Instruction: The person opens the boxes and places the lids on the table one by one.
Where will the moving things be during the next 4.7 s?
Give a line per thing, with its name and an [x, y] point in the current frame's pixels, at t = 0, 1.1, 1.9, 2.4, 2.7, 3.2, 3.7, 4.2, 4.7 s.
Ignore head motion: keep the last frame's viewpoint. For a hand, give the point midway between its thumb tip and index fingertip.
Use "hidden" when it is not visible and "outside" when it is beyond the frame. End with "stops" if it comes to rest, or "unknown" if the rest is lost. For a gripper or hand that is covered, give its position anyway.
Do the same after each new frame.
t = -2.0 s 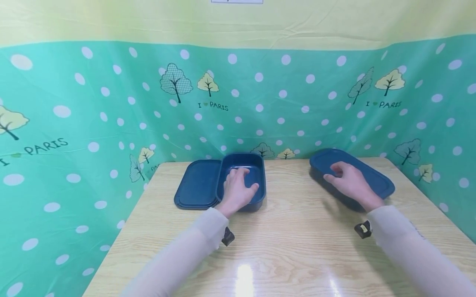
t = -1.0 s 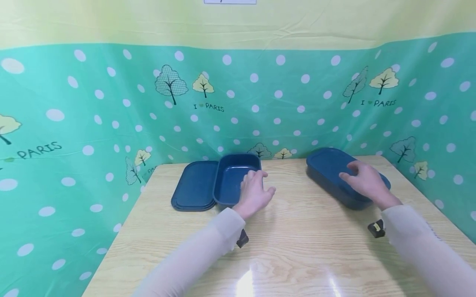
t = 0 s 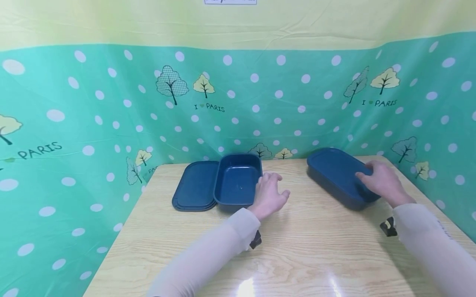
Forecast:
dark blue plastic box: [338, 190] [338, 189] [339, 190] [338, 190] [337, 190] [335, 192] [332, 192] [330, 193] [327, 193]
dark blue plastic lid: [346, 172] [346, 173] [346, 173] [346, 174] [344, 174] [341, 175] [339, 176] [336, 177] [333, 178]
left hand: [283, 185] [292, 188] [300, 192] [304, 193] [308, 192] [312, 193] [317, 195] [323, 196] [326, 197]
right hand: [361, 169] [368, 170] [369, 173] [368, 175] [367, 176] [365, 177] [362, 177] [360, 177] [355, 178]

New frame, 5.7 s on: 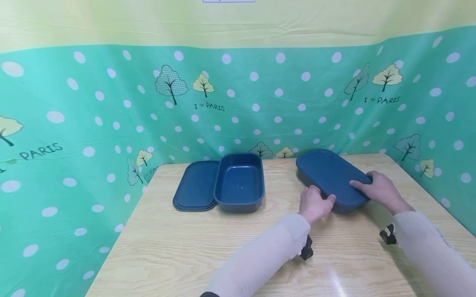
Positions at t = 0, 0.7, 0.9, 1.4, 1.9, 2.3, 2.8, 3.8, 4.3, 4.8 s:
dark blue plastic box: [326, 192] [326, 192] [325, 192] [324, 191] [322, 191] [321, 191] [319, 191] [316, 189] [313, 189] [311, 188]
dark blue plastic lid: [333, 177] [332, 176] [331, 176] [329, 177] [327, 176] [324, 176] [321, 176] [316, 175] [313, 174] [311, 174]
left hand: [326, 196] [325, 195] [323, 195] [318, 194] [314, 193] [311, 192] [308, 191] [302, 188] [298, 186] [294, 186]
right hand: [361, 178] [360, 179] [359, 179] [356, 180] [353, 181] [349, 181] [346, 182] [342, 182] [337, 181] [335, 181]

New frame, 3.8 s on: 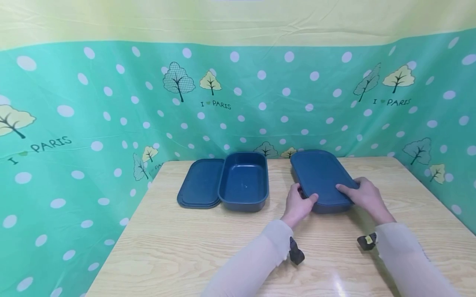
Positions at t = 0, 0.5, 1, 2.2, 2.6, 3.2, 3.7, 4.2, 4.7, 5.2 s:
dark blue plastic box: [321, 191] [318, 190] [316, 189] [313, 188] [311, 187] [309, 187] stops
dark blue plastic lid: [322, 177] [319, 175] [317, 175] [313, 175] [312, 174] [309, 174] stops
left hand: [307, 189] [303, 187] [299, 187] [295, 186] [293, 185] [290, 184] stops
right hand: [348, 184] [344, 183] [341, 183] [335, 183] unknown

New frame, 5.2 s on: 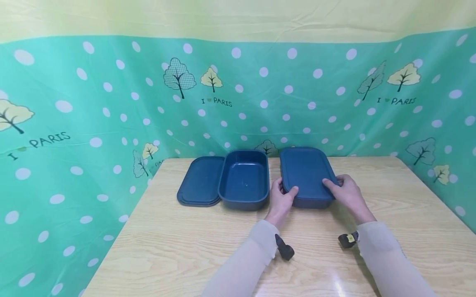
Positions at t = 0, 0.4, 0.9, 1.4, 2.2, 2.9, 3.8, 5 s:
dark blue plastic box: [307, 186] [308, 186] [307, 185] [308, 185] [307, 186] [307, 187] [307, 187] [304, 202]
right hand: [332, 178] [333, 178] [334, 180] [333, 180] [334, 179] [334, 179] [333, 177] [312, 187]

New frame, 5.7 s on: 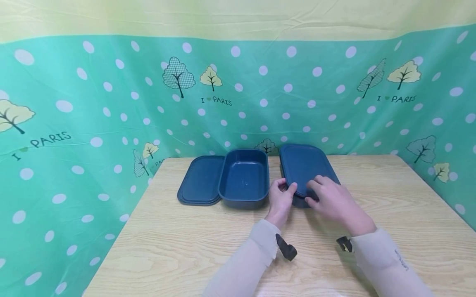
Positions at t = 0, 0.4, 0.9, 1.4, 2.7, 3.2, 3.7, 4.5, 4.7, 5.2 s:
dark blue plastic box: [300, 201] [300, 202] [300, 202] [300, 201] [300, 199] [300, 195] [300, 190] [300, 184] [301, 183] [302, 180]
dark blue plastic lid: [309, 170] [308, 169] [309, 170] [309, 170] [309, 168] [311, 167] [312, 164] [313, 161] stops
right hand: [307, 195] [306, 197] [308, 196] [309, 196] [311, 194] [312, 192] [313, 188] [316, 186] [317, 186] [321, 184]

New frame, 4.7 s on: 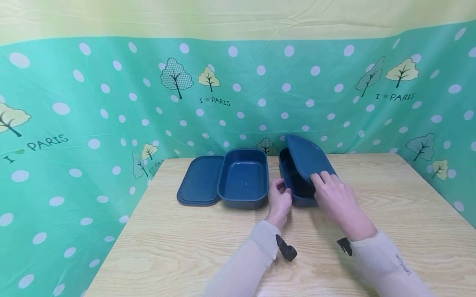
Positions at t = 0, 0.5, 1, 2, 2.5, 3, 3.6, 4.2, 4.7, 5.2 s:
dark blue plastic box: [300, 182] [302, 180] [304, 178] [306, 176] stops
dark blue plastic lid: [312, 160] [314, 158] [315, 156] [321, 153] [327, 154] [332, 154] [338, 153] [341, 154] [344, 154] [347, 154]
right hand: [316, 185] [320, 183] [323, 181] [334, 176] [342, 175] [349, 174] [357, 172] [362, 171] [367, 172] [371, 173]

